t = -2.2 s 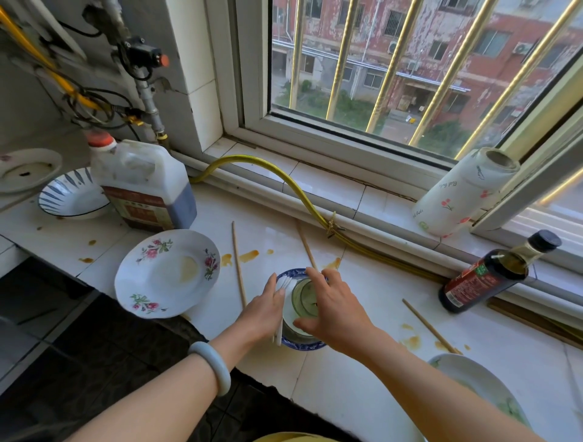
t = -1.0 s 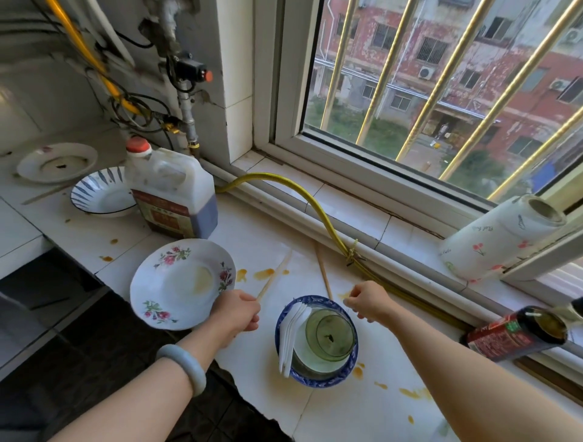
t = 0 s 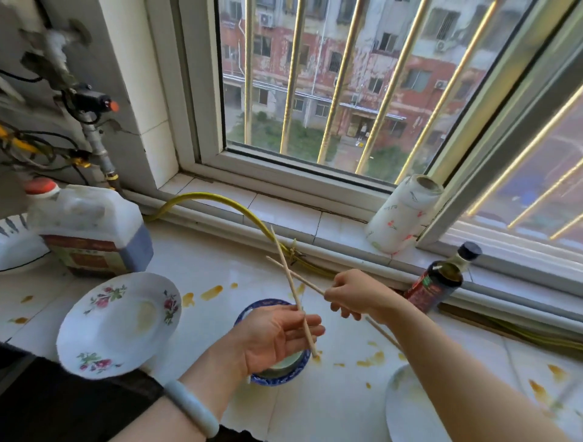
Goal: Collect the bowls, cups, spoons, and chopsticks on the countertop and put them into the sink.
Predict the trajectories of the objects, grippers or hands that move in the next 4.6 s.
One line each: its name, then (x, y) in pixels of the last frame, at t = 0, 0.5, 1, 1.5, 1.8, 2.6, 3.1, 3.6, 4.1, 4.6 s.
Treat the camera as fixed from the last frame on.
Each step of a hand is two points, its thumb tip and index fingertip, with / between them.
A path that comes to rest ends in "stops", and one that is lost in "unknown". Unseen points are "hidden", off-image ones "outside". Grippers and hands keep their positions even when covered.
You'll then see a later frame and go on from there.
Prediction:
wooden chopstick: (294, 292) (360, 318) (393, 368) (374, 383) (388, 362) (513, 433) (522, 435) (548, 434) (479, 408) (486, 409)
wooden chopstick: (332, 299) (358, 324) hidden hidden hidden hidden hidden hidden hidden hidden
wooden chopstick: (389, 337) (389, 337) (389, 337) (388, 335) (395, 318) (492, 400) (505, 408) hidden hidden hidden
wooden chopstick: hidden (569, 406) (569, 406) (569, 406) (569, 406) (569, 406) (550, 406) (543, 427) hidden hidden
pair of wooden chopsticks: hidden hidden (482, 326) (482, 326) (482, 326) (482, 326) (482, 326) (482, 326) (482, 325) (509, 369)
left hand: (307, 319)/(315, 320) (392, 379)/(388, 369) (394, 348)/(405, 349) (374, 357)/(380, 357) (395, 348)/(390, 343) (510, 419)/(514, 414) (520, 422)/(523, 418) (540, 416)/(551, 418) (478, 395)/(480, 388) (481, 389)/(488, 390)
right hand: (326, 294)/(330, 302) (386, 354)/(382, 356) (440, 357)/(434, 361) (405, 347)/(403, 345) (415, 326)/(409, 324) (539, 409)/(530, 397) (551, 417)/(544, 401) (573, 438)/(566, 437) (496, 336)/(484, 328) (506, 368)/(495, 363)

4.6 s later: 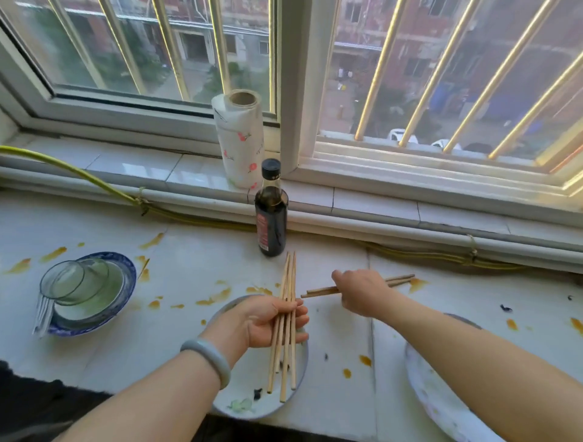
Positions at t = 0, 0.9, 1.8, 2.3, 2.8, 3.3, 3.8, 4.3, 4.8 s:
wooden chopstick: (284, 326) (317, 328) (95, 326) outside outside outside outside outside outside
pair of wooden chopsticks: (359, 286) (325, 322) hidden hidden hidden hidden hidden hidden hidden
left hand: (297, 308)/(304, 308) (337, 323)/(343, 327) (102, 326)/(101, 327) outside outside outside outside outside outside
right hand: (346, 286)/(341, 282) (349, 309)/(354, 316) (102, 277)/(100, 296) outside outside outside outside outside outside

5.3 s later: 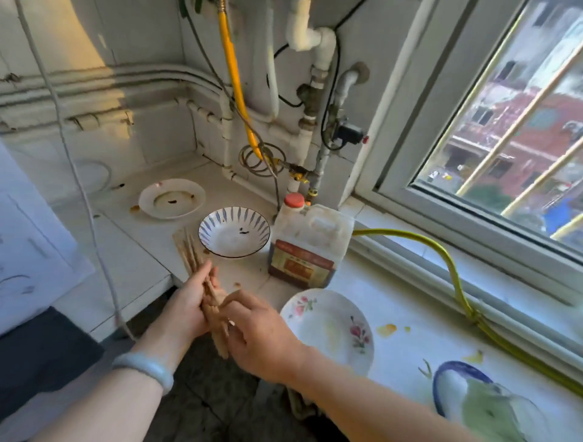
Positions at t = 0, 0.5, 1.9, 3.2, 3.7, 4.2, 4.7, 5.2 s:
wooden chopstick: (204, 290) (290, 310) (423, 388) outside outside outside outside outside
blue-rimmed bowl: (478, 406) (478, 406) (475, 416) outside outside outside outside outside
green glass cup: (506, 419) (506, 419) (508, 416) outside outside outside outside outside
white ceramic spoons: (451, 394) (451, 394) (451, 406) outside outside outside outside outside
left hand: (211, 261)/(219, 271) (311, 294)/(323, 310) (433, 408)/(438, 401) outside outside outside outside outside
right hand: (224, 326)/(220, 318) (370, 331)/(360, 328) outside/(485, 439) outside outside outside outside outside

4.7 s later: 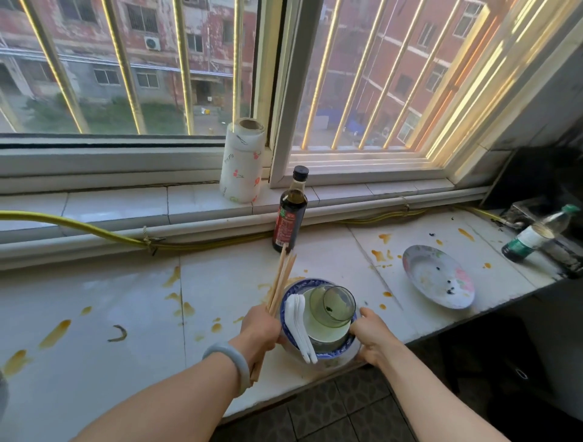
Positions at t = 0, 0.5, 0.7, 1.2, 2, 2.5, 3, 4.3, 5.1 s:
wooden chopstick: (271, 310) (179, 338) (106, 362) outside hidden hidden hidden hidden hidden
blue-rimmed bowl: (318, 319) (239, 331) (182, 347) outside hidden hidden hidden hidden hidden
green glass cup: (332, 306) (253, 310) (198, 319) outside hidden hidden hidden hidden hidden
white ceramic spoons: (298, 326) (199, 359) (110, 405) hidden hidden hidden hidden hidden hidden
white plate with green leaf pattern: (318, 334) (236, 356) (172, 378) outside hidden hidden hidden hidden hidden
left hand: (277, 329)/(281, 326) (187, 357)/(197, 356) (120, 382)/(126, 382) outside unknown
right hand: (346, 329)/(346, 317) (276, 331)/(281, 317) (230, 341)/(232, 328) outside unknown

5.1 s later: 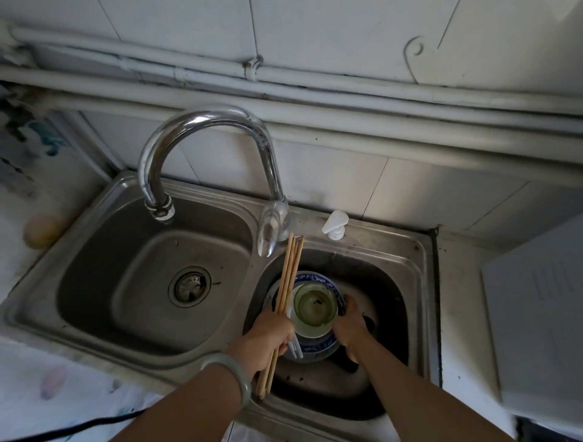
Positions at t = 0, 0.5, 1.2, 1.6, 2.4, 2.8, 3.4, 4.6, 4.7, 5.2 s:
wooden chopstick: (279, 314) (274, 320) (402, 311) (394, 331) (374, 335) (379, 342) (444, 374) outside outside hidden
white ceramic spoons: (293, 341) (290, 364) (290, 364) (290, 364) (290, 364) (290, 364) (290, 364) hidden hidden hidden
left hand: (283, 338)/(286, 316) (297, 327)/(293, 332) (303, 323)/(306, 316) (290, 346)/(298, 340) (295, 355)/(301, 347) (310, 329)/(313, 324) (414, 351)/(418, 340) outside outside outside
right hand: (326, 320)/(342, 293) (345, 318)/(344, 309) (394, 313)/(391, 307) (377, 333)/(374, 323) (364, 338)/(358, 319) (365, 349)/(362, 312) (427, 382)/(449, 349) unknown

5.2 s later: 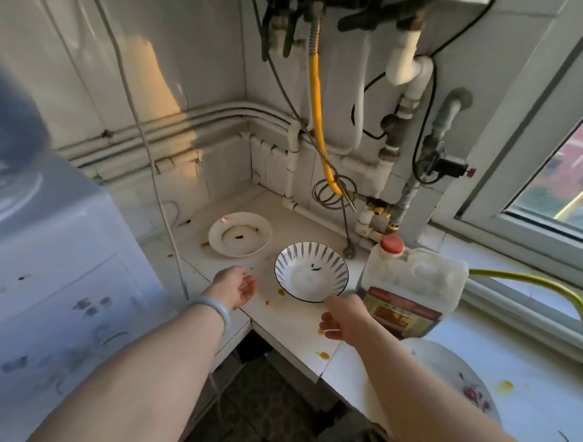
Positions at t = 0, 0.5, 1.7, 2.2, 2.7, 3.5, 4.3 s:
white plate with pink roses: (446, 383) (446, 383) (446, 383) (446, 383) (446, 383) (446, 383) (429, 412)
small white plate: (240, 234) (240, 233) (274, 308) (400, 423) (456, 439) (446, 420) (442, 411)
white bowl with blue stripes: (312, 272) (311, 274) (377, 374) (470, 390) (479, 392) (444, 389) (430, 388)
left hand: (244, 272)/(249, 273) (242, 250)/(250, 256) (261, 352)/(256, 337) outside (421, 441)/(419, 439) (415, 424)/(406, 435) (407, 380)/(393, 361)
right hand: (328, 305)/(326, 309) (331, 300)/(323, 304) (467, 429)/outside outside outside outside (494, 441)/(468, 417)

